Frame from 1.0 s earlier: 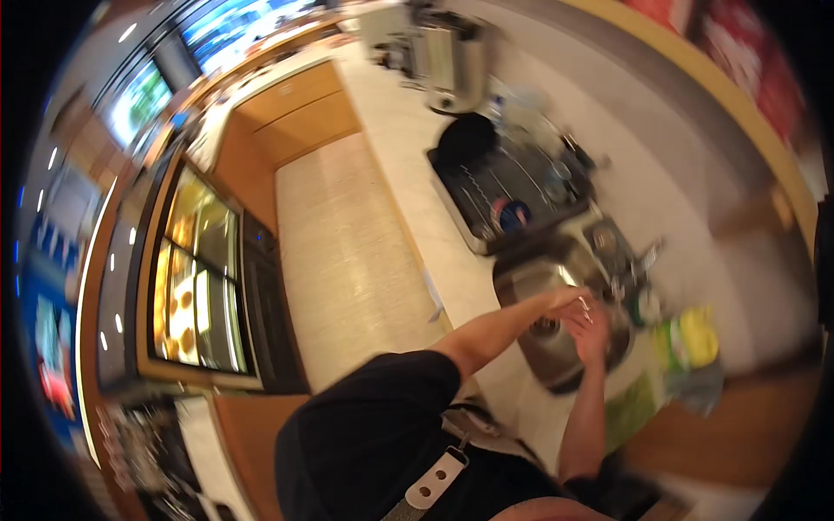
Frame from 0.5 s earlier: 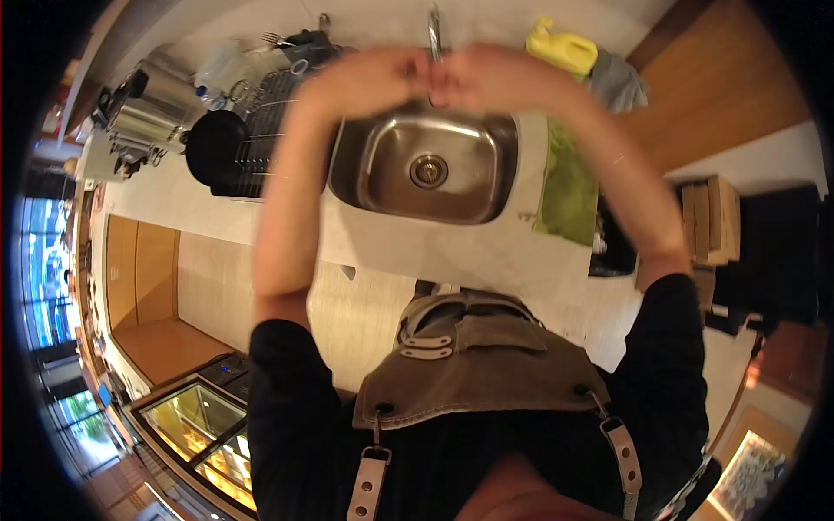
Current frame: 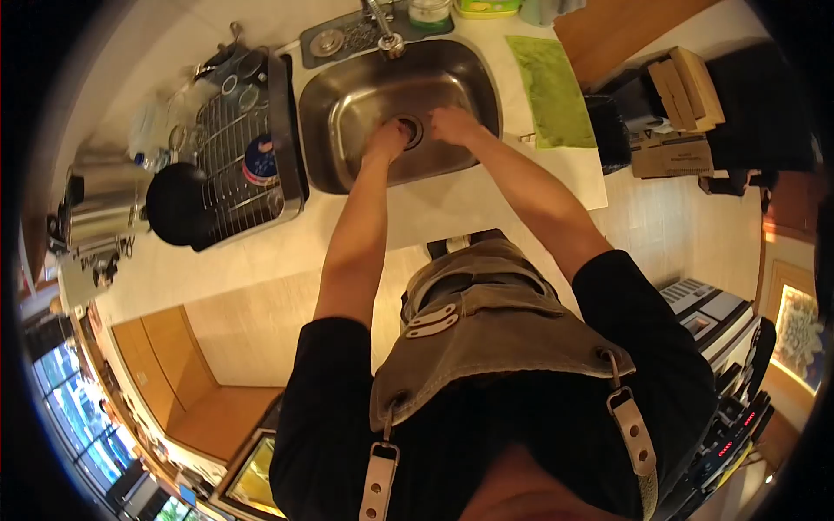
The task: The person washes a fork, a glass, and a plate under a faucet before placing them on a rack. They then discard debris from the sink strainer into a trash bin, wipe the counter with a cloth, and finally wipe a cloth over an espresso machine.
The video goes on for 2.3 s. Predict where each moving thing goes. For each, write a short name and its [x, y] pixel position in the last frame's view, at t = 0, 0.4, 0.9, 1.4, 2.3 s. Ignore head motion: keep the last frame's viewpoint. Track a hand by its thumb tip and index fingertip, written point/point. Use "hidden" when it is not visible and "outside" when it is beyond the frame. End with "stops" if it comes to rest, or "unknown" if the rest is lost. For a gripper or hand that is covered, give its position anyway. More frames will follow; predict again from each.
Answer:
left hand: [406, 132]/[401, 122] [426, 136]/[426, 103] [600, 123]/[599, 101] [754, 370]/[761, 364] [687, 512]/[691, 509]
right hand: [440, 125]/[434, 121] [433, 148]/[424, 97] [626, 345]/[632, 335] [572, 434]/[569, 434] [570, 404]/[559, 406]

